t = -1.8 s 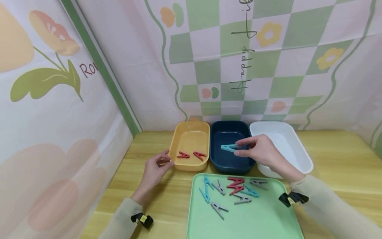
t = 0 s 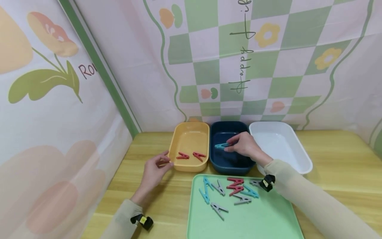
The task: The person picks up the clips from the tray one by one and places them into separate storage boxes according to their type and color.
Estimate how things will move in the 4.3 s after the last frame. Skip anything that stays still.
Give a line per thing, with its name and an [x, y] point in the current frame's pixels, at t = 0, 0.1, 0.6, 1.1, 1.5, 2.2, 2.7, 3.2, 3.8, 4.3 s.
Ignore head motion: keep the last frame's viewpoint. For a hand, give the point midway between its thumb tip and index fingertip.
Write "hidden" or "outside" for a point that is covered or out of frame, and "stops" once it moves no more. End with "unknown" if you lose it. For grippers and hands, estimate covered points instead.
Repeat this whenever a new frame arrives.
right hand: [234, 146] [234, 146] [233, 147] [233, 146] [237, 155] [251, 177] [259, 187] [258, 195] [259, 201] [262, 198]

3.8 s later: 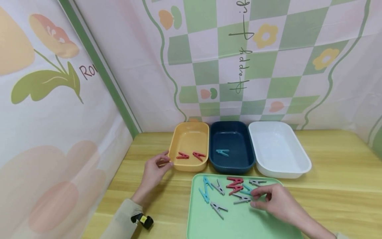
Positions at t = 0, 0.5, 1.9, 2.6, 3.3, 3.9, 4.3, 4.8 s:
turquoise clothes clip: [248, 191] [250, 192] [251, 192] [251, 191] [250, 184] [245, 175] [241, 163] [235, 151]
right hand: [258, 200] [261, 197] [263, 195] [265, 192] [265, 186] [260, 177] [256, 164] [249, 152]

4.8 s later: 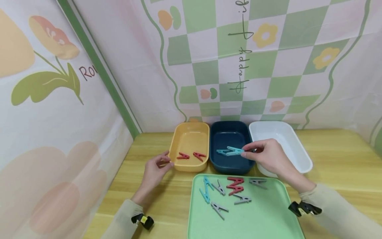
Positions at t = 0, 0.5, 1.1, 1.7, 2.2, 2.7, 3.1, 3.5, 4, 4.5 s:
turquoise clothes clip: [235, 151] [228, 144] [225, 143] [223, 147] [220, 151] [219, 153] [221, 157] stops
right hand: [250, 152] [242, 143] [239, 142] [236, 146] [234, 150] [232, 152] [232, 153] [232, 150] [234, 156] [238, 170]

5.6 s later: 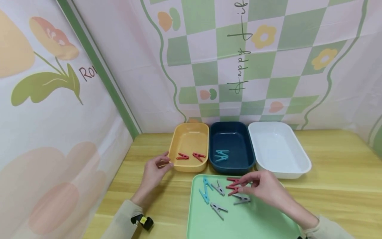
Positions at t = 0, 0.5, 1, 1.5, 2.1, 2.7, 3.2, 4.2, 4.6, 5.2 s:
gray clothes clip: [242, 200] [242, 200] [242, 200] [242, 200] [243, 200] [244, 199] [246, 192] [257, 174] [262, 167] [268, 158]
right hand: [246, 187] [250, 194] [253, 195] [256, 197] [256, 200] [258, 198] [261, 191] [273, 176] [279, 169] [285, 159]

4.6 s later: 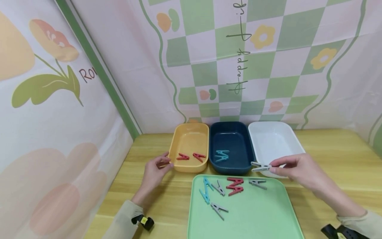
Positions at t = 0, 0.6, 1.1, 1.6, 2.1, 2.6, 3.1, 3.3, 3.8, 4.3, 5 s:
gray clothes clip: [261, 167] [268, 158] [272, 152] [270, 148] [266, 147] [266, 149] [270, 159] stops
right hand: [279, 169] [285, 159] [287, 153] [285, 148] [282, 148] [281, 149] [281, 151] [282, 150] [279, 156] [274, 169] [269, 185]

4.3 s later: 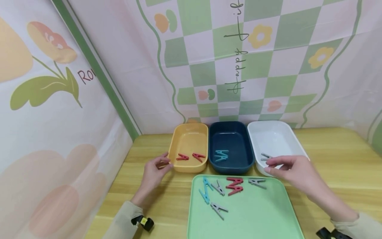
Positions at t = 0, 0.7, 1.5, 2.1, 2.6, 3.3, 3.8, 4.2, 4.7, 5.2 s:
red clothes clip: [236, 190] [236, 190] [236, 190] [236, 190] [236, 190] [235, 190] [234, 189] [235, 186] [232, 183] [226, 176]
right hand: [274, 168] [268, 184] [256, 188] [251, 189] [248, 190] [248, 192] [247, 191] [249, 188] [247, 184] [240, 177]

